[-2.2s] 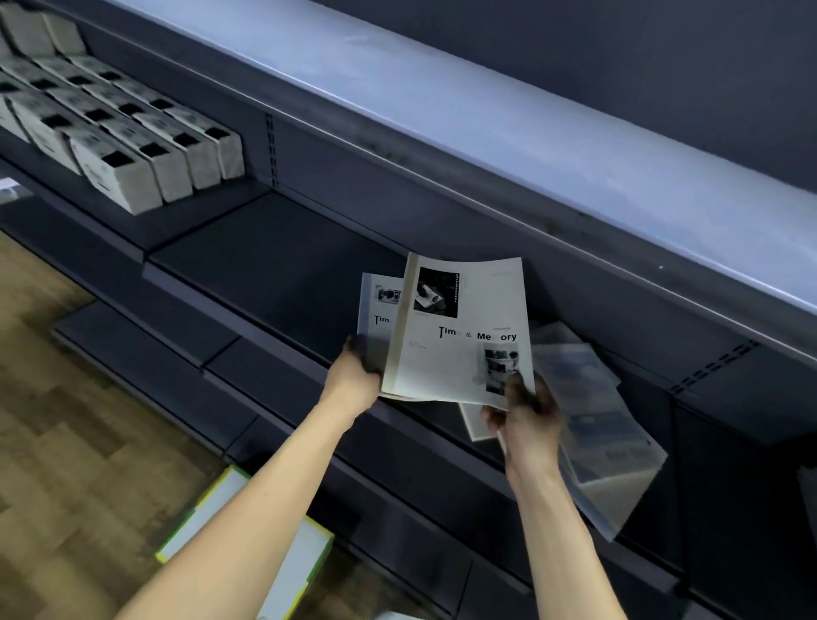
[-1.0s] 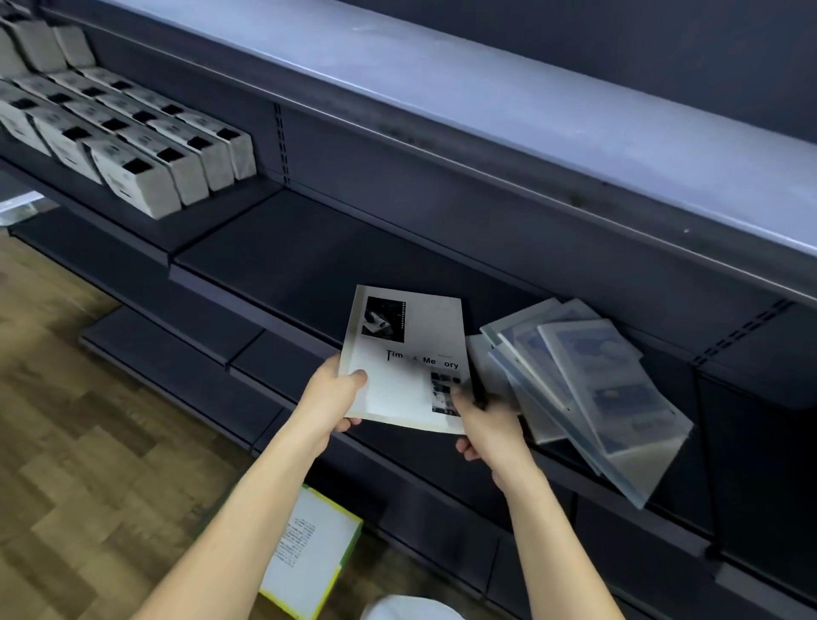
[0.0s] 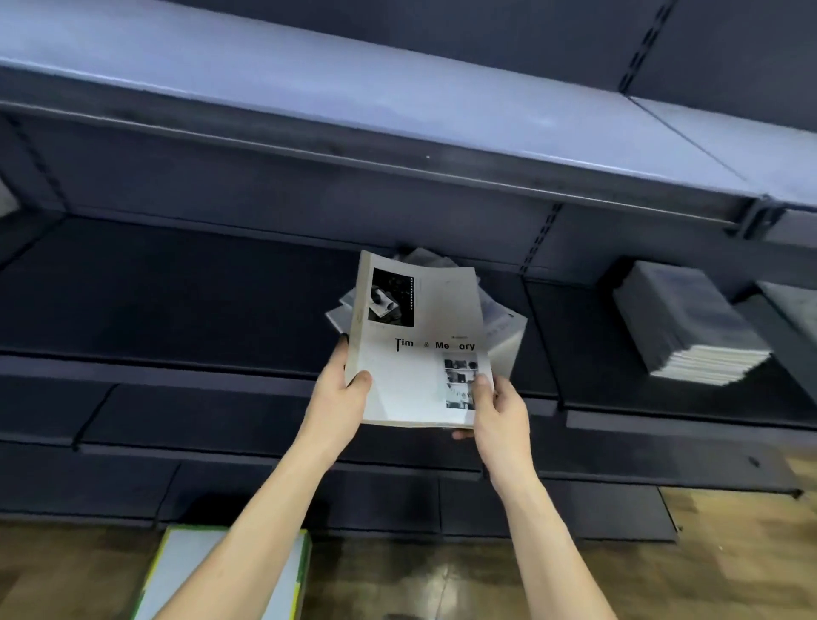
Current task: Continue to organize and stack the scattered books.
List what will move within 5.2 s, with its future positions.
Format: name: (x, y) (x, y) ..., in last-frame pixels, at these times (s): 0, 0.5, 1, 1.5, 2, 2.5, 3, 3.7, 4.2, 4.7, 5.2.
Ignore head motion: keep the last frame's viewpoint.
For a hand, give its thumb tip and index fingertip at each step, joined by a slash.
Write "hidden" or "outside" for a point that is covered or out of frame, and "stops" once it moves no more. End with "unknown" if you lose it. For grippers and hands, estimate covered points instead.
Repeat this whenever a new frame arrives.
beige-spined Time & Memory notebook bunch: (419, 341) (581, 385) (759, 459) outside outside outside outside outside outside stops
left hand: (364, 375)/(367, 335) (540, 403)/(547, 365) (738, 477)/(750, 430) outside outside outside outside outside outside outside outside
right hand: (483, 377)/(467, 377) (671, 445)/(648, 432) outside outside outside outside outside outside outside outside outside

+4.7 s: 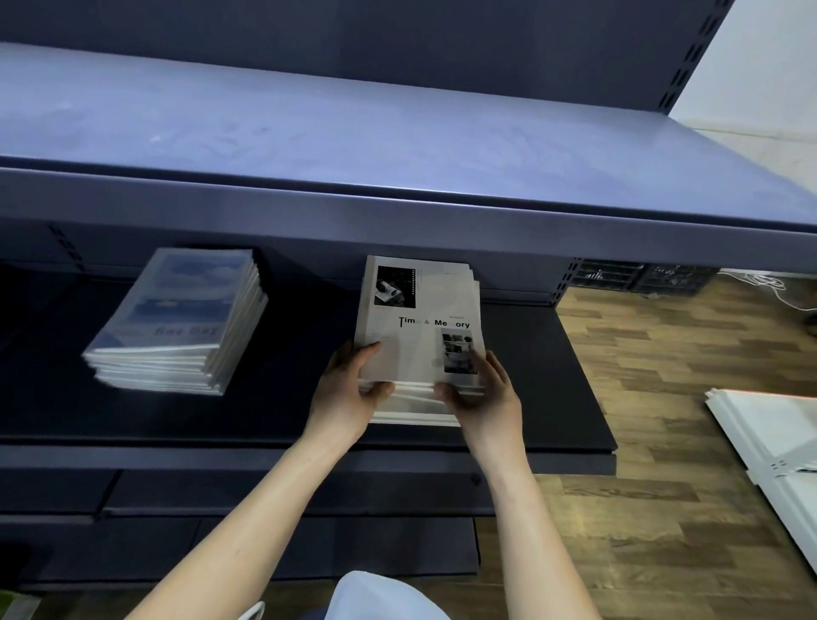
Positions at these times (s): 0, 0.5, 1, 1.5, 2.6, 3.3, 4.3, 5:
left hand: (391, 380)/(379, 337) (330, 418)/(314, 374) (134, 473)/(106, 425) outside outside outside outside outside
right hand: (437, 384)/(469, 346) (361, 412)/(390, 367) (171, 470)/(210, 401) outside outside outside outside outside

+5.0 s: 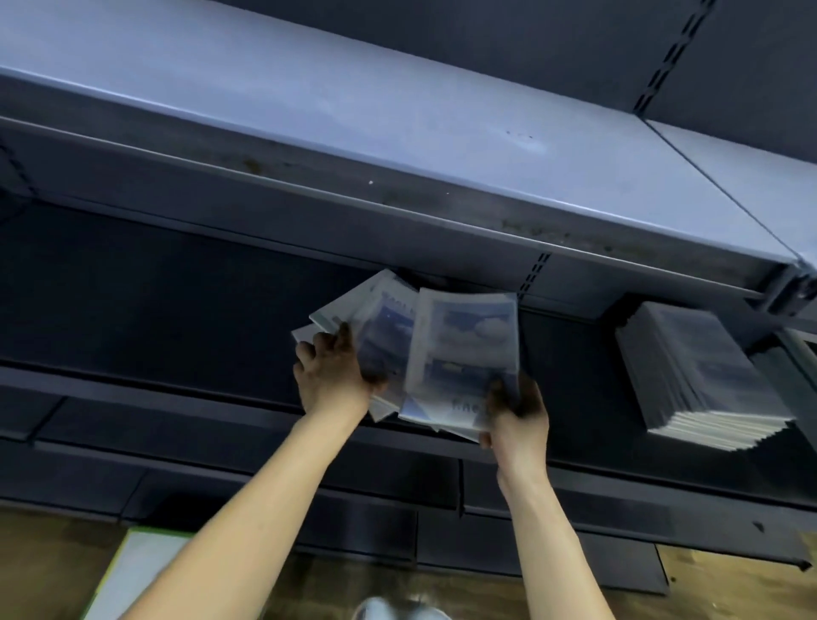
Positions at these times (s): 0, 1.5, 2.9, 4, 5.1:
bunch of blue Fine Day notebooks: (460, 360) (425, 382) (758, 523) (743, 422) (698, 356)
left hand: (387, 371)/(345, 323) (397, 395)/(371, 352) (798, 550)/(743, 481) (799, 450)/(763, 413) (801, 425)/(744, 365)
right hand: (494, 380)/(498, 369) (463, 409)/(460, 409) outside outside outside/(814, 388)

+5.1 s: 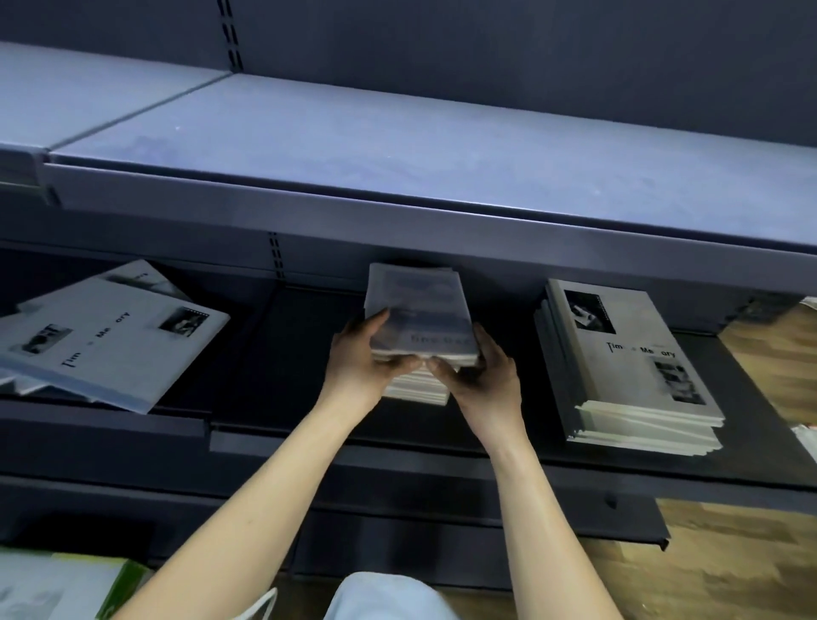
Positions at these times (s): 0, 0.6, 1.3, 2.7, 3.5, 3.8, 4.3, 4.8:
blue-spined Time & Memory notebook: (108, 343) (108, 343) (108, 343) (108, 343) (108, 343) (108, 343) (129, 339) (140, 345)
left hand: (425, 359)/(391, 307) (413, 345)/(384, 298) (408, 362)/(373, 308) (73, 546)/(59, 502) (6, 474)/(2, 433) (62, 413)/(40, 371) (81, 362)/(60, 325) (72, 360)/(64, 324)
right hand: (423, 354)/(455, 322) (420, 352)/(465, 314) (410, 368)/(455, 316) (104, 535)/(123, 485) (45, 449)/(65, 407) (90, 385)/(115, 343) (95, 356)/(129, 322) (118, 333)/(156, 301)

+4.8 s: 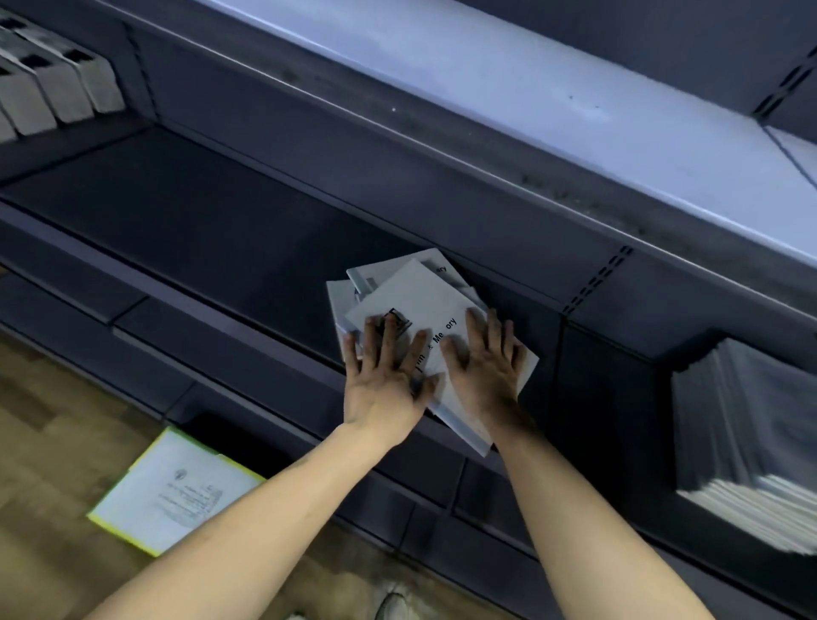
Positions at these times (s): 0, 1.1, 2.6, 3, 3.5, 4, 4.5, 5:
blue-spined Time & Memory notebook: (440, 348) (464, 397) (613, 489) outside outside outside outside outside
left hand: (439, 371)/(424, 324) (417, 379)/(457, 346) (495, 447)/(503, 408) (650, 578)/(665, 514) outside outside outside outside
right hand: (448, 340)/(474, 312) (473, 427)/(521, 434) outside/(713, 583) outside outside outside outside outside

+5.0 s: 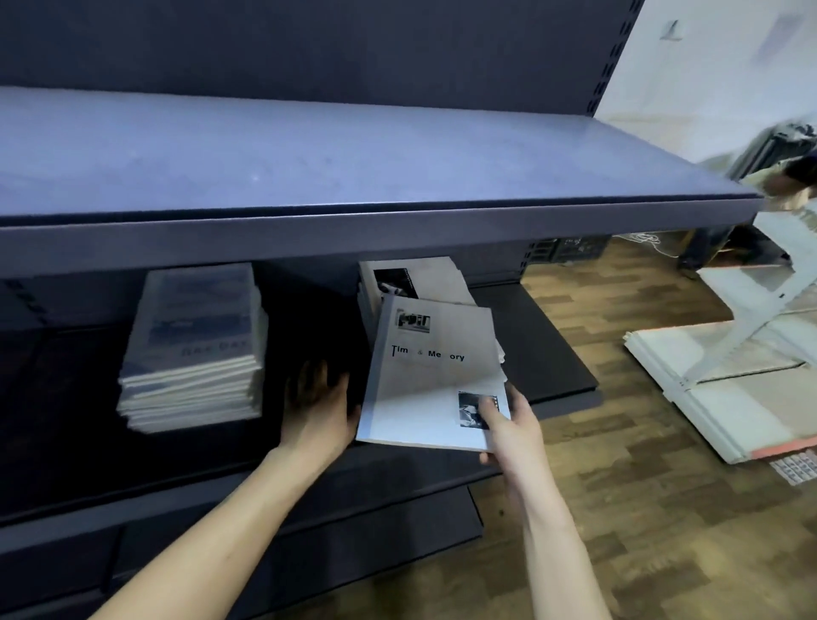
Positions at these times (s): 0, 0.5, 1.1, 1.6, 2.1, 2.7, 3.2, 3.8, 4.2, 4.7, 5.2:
blue-spined Time & Memory notebook: (434, 372) (428, 326) (410, 313) (417, 300) stops
left hand: (350, 398)/(346, 359) (372, 375)/(352, 346) (378, 362)/(359, 339) (337, 399)/(303, 358) (183, 463)/(133, 428) outside outside outside outside outside outside
right hand: (485, 396)/(499, 377) (464, 383)/(481, 342) (455, 358)/(475, 321) (383, 364)/(381, 332) (214, 439)/(213, 399) outside outside outside outside outside outside

